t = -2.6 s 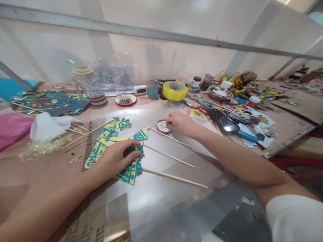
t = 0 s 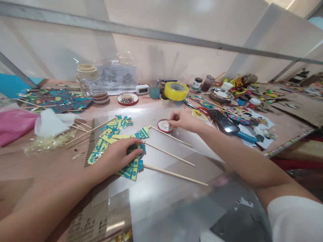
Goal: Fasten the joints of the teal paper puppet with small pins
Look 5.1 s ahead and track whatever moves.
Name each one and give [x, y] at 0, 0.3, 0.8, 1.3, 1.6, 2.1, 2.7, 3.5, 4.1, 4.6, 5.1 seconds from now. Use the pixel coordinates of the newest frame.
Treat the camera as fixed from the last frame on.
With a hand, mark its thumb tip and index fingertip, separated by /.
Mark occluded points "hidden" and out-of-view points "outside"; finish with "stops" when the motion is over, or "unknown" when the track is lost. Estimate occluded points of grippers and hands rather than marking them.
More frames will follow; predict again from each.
right hand: [170, 123]/[171, 123] [171, 122]/[168, 123] [169, 128]/[170, 131] [167, 124]/[164, 123] [167, 126]/[165, 127] [166, 125]/[165, 126] [164, 127]/[166, 130] [166, 121]/[164, 122] [144, 149]/[145, 148] [142, 148]/[143, 149] [140, 144]/[143, 148]

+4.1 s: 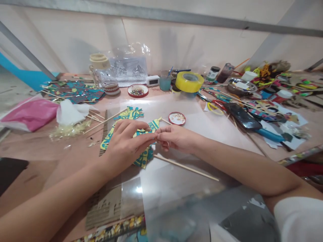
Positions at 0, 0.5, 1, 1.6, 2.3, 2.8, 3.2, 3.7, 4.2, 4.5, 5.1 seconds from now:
small metal pin: [157, 135] hidden hidden [156, 136] [156, 136] [155, 136] [157, 139] [158, 140] [156, 140] stops
right hand: [155, 140]/[156, 140] [153, 140]/[154, 141] [152, 136]/[154, 140] [154, 135]/[158, 131] [157, 129]/[158, 135] [155, 137]/[157, 137] [157, 141]/[157, 139] [159, 141]/[159, 139] [158, 142]/[157, 141] [159, 143]/[156, 144] [158, 144]/[156, 146]

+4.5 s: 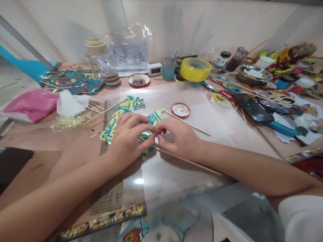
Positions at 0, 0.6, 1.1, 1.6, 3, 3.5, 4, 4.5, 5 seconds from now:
teal and yellow paper puppet with rods: [131, 126] [131, 126] [131, 126] [131, 126] [131, 126] [131, 126] [135, 126] [135, 124] [137, 129]
thin wooden skewer: [105, 112] [105, 112] [105, 112] hidden [157, 92] [157, 93] [227, 88] hidden hidden
small metal pin: [156, 134] [156, 134] [162, 123] [180, 115] hidden hidden hidden hidden hidden
left hand: [154, 131]/[154, 131] [153, 132]/[154, 133] [146, 122]/[146, 121] [123, 102]/[124, 101] [144, 102]/[155, 96] [147, 105]/[157, 97] [146, 128]/[150, 122] [150, 122]/[151, 119] [158, 123]/[157, 124]
right hand: [161, 135]/[158, 137] [160, 136]/[158, 138] [166, 127]/[165, 125] [182, 120]/[187, 123] [172, 89]/[182, 81] [173, 83]/[180, 77] unknown

